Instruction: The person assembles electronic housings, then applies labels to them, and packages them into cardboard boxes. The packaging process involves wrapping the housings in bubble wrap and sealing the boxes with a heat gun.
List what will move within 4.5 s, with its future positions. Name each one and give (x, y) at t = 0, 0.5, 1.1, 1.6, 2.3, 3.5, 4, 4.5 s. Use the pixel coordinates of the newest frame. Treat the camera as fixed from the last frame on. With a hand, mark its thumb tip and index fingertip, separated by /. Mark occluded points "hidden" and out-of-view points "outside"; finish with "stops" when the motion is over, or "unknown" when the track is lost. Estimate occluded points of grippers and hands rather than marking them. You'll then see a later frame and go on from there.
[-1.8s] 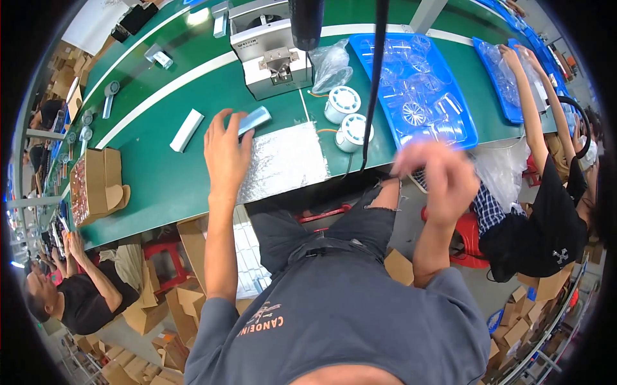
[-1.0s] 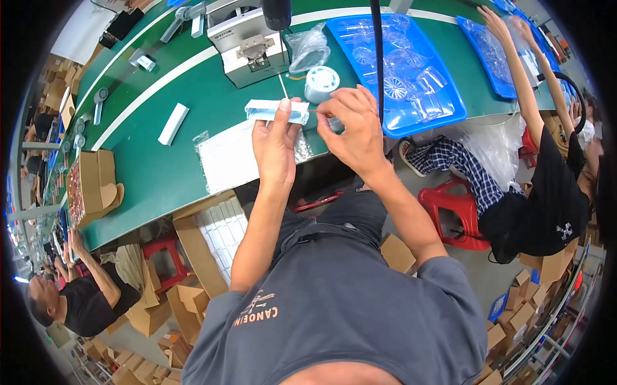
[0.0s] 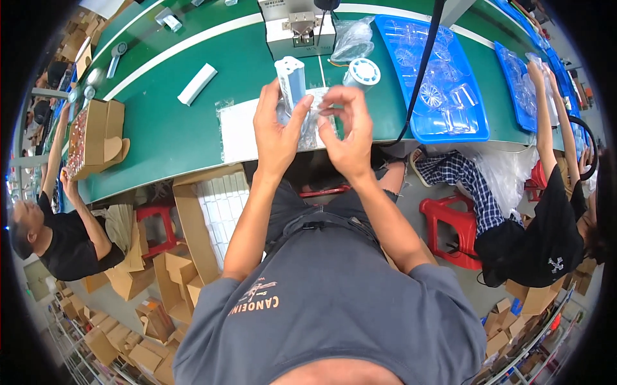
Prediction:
light blue handle housing: (291, 83) (310, 86) (316, 93) (312, 81) (329, 78) (462, 127) outside outside
round light blue motor housing: (326, 125) (291, 117) (302, 112) (306, 109) (306, 109) (433, 181) outside outside
light blue handle housing: (198, 84) (198, 84) (198, 84) (198, 84) (198, 84) (198, 84) (193, 90) (200, 103)
left hand: (308, 99)/(292, 80) (310, 118)/(281, 88) (321, 124)/(299, 91) (323, 117)/(303, 91) (321, 110)/(303, 86) (241, 90)/(229, 75) (204, 93)/(193, 91) (208, 107)/(215, 103)
right hand: (317, 120)/(325, 99) (300, 105)/(305, 75) (310, 108)/(306, 79) (316, 97)/(315, 74) (336, 115)/(327, 93) (470, 81)/(462, 99) outside outside

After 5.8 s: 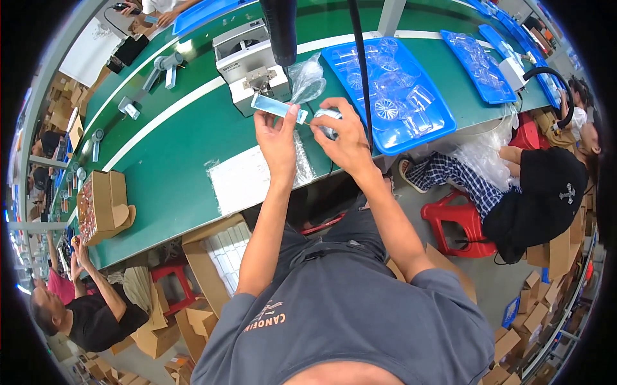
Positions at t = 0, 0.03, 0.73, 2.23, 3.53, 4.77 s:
light blue handle housing: (279, 108) (280, 108) (268, 121) (275, 127) (267, 128) (430, 23)
round light blue motor housing: (328, 120) (328, 121) (282, 145) (279, 154) (280, 149) (476, 58)
left hand: (295, 107)/(278, 102) (295, 107)/(278, 102) (277, 131)/(266, 113) (292, 154)/(268, 131) (293, 150)/(265, 130) (263, 192)/(261, 190)
right hand: (316, 128)/(316, 123) (317, 129)/(316, 123) (275, 160)/(284, 123) (276, 143)/(270, 119) (283, 133)/(278, 91) (407, 7)/(406, 21)

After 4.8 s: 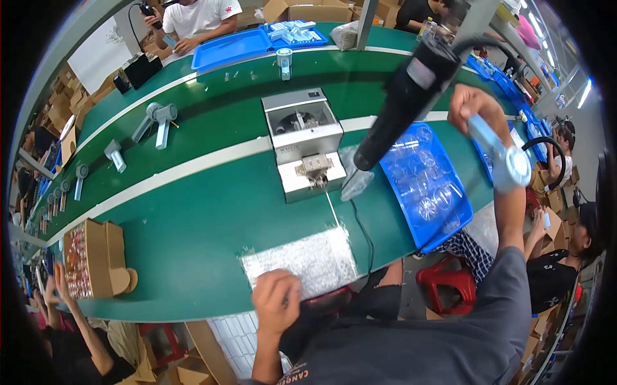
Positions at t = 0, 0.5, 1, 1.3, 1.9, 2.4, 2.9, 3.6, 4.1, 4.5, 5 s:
light blue handle housing: (485, 135) (339, 62) hidden hidden hidden hidden hidden hidden hidden hidden hidden
round light blue motor housing: (512, 168) (325, 56) hidden hidden hidden hidden hidden hidden hidden hidden hidden
bunch of light blue handle housings: hidden hidden hidden hidden (277, 368) (280, 366) (290, 364) (293, 366) (281, 366) (243, 348) (297, 250)
round light blue motor housing: hidden hidden hidden hidden (470, 172) (491, 169) (509, 167) (513, 231) (400, 324) (372, 327) (355, 266)
left hand: (303, 286)/(302, 285) (283, 304)/(287, 298) (257, 351)/(255, 354) (286, 360)/(270, 360) (280, 364)/(268, 367) (288, 365)/(274, 366) (296, 361)/(290, 357) (298, 363)/(295, 357) (284, 367)/(279, 356) (255, 365)/(237, 329) (283, 263)/(297, 230)
right hand: (465, 111)/(457, 122) (344, 53)/(343, 56) (396, 66)/(389, 60) (460, 120)/(451, 116) (481, 189)/(478, 187) (479, 158)/(489, 147) (516, 175)/(511, 165) (526, 226)/(503, 212) (423, 311)/(391, 326) (392, 316)/(358, 325) (343, 278)/(349, 252)

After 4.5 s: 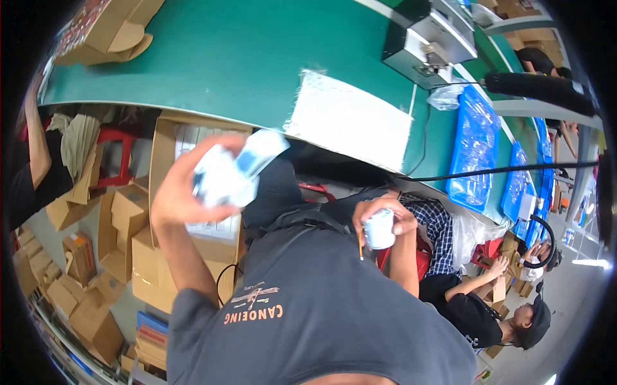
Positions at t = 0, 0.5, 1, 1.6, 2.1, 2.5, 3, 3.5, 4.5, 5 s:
bunch of light blue handle housings: (231, 173) (364, 102) (350, 86) stops
round light blue motor housing: (380, 229) (409, 157) (398, 135) (394, 142) (386, 135) (384, 140) (381, 145) (385, 148) (388, 155) (398, 206)
light blue handle housing: hidden hidden hidden (374, 49) (408, 88) (428, 126) (413, 143) (409, 147) (405, 128) (446, 201)
left hand: (229, 205)/(239, 145) (339, 106)/(379, 87) (338, 103)/(360, 63) (381, 33)/(381, 27) (419, 79)/(414, 64) (413, 142)/(426, 113) (393, 167)/(401, 124) (396, 171)/(405, 134) (403, 168)/(396, 130) (410, 216)/(419, 189)
right hand: (402, 231)/(363, 220) (391, 159)/(421, 138) (403, 123)/(416, 115) (400, 123)/(402, 121) (394, 122)/(404, 115) (413, 143)/(437, 123) (405, 156)/(425, 134) (406, 160)/(422, 135) (414, 174)/(416, 170) (468, 206)/(458, 185)

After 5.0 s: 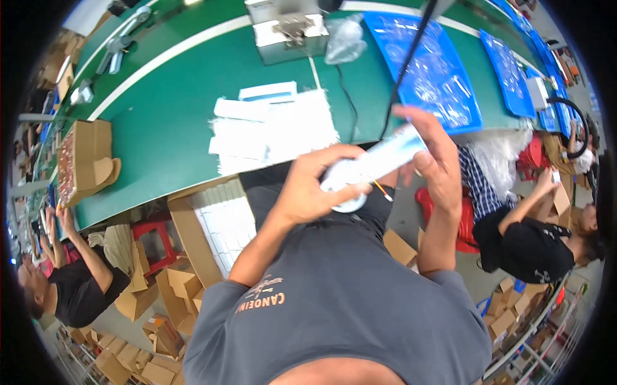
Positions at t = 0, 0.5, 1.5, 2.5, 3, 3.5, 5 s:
round light blue motor housing: (344, 186) (422, 27) hidden hidden hidden hidden hidden
light blue handle housing: (393, 152) (436, 0) hidden hidden hidden hidden hidden
light blue handle housing: (238, 148) (238, 148) (285, 139) (253, 131) (225, 118) hidden (234, 127)
small clear plastic bag: (344, 39) (344, 39) (344, 39) (419, 183) (427, 180) (433, 178) hidden
left hand: (362, 189)/(361, 156) (243, 167)/(237, 138) (289, 149)/(275, 136) (252, 129)/(239, 125) (227, 117)/(216, 113) unknown
right hand: (417, 143)/(400, 125) outside/(441, 10) (355, 57)/(354, 20) (404, 177)/(407, 174) (404, 196)/(395, 199) (426, 178)/(427, 174) (506, 116)/(512, 118)

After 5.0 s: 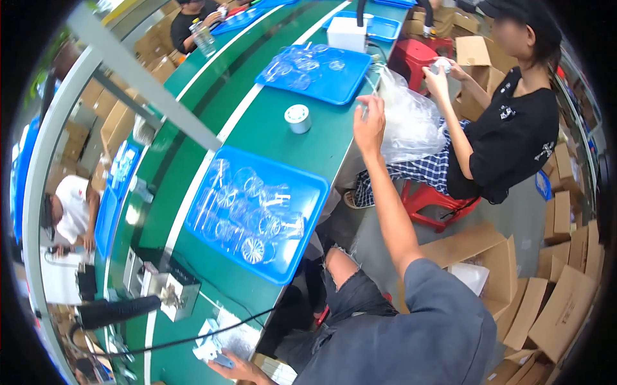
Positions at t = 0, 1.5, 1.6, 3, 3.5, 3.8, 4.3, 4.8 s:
light blue handle housing: (216, 357) (239, 305) (238, 304) (198, 311) (202, 315) (207, 314) (213, 307) (227, 267)
round light blue motor housing: (298, 118) (298, 118) (298, 118) (237, 293) (238, 284) (236, 284) (241, 287) (241, 274)
left hand: (221, 355)/(211, 359) (250, 307)/(227, 293) (249, 306)/(227, 294) (205, 305)/(195, 298) (200, 315)/(192, 304) (207, 316)/(200, 308) (211, 310)/(202, 304) (252, 293)/(220, 280)
right hand: (345, 106)/(351, 96) (257, 269)/(257, 269) (256, 269)/(255, 269) (228, 296)/(227, 294) (230, 290)/(227, 288) (229, 296)/(222, 294) (234, 306)/(214, 290) (231, 277)/(224, 271)

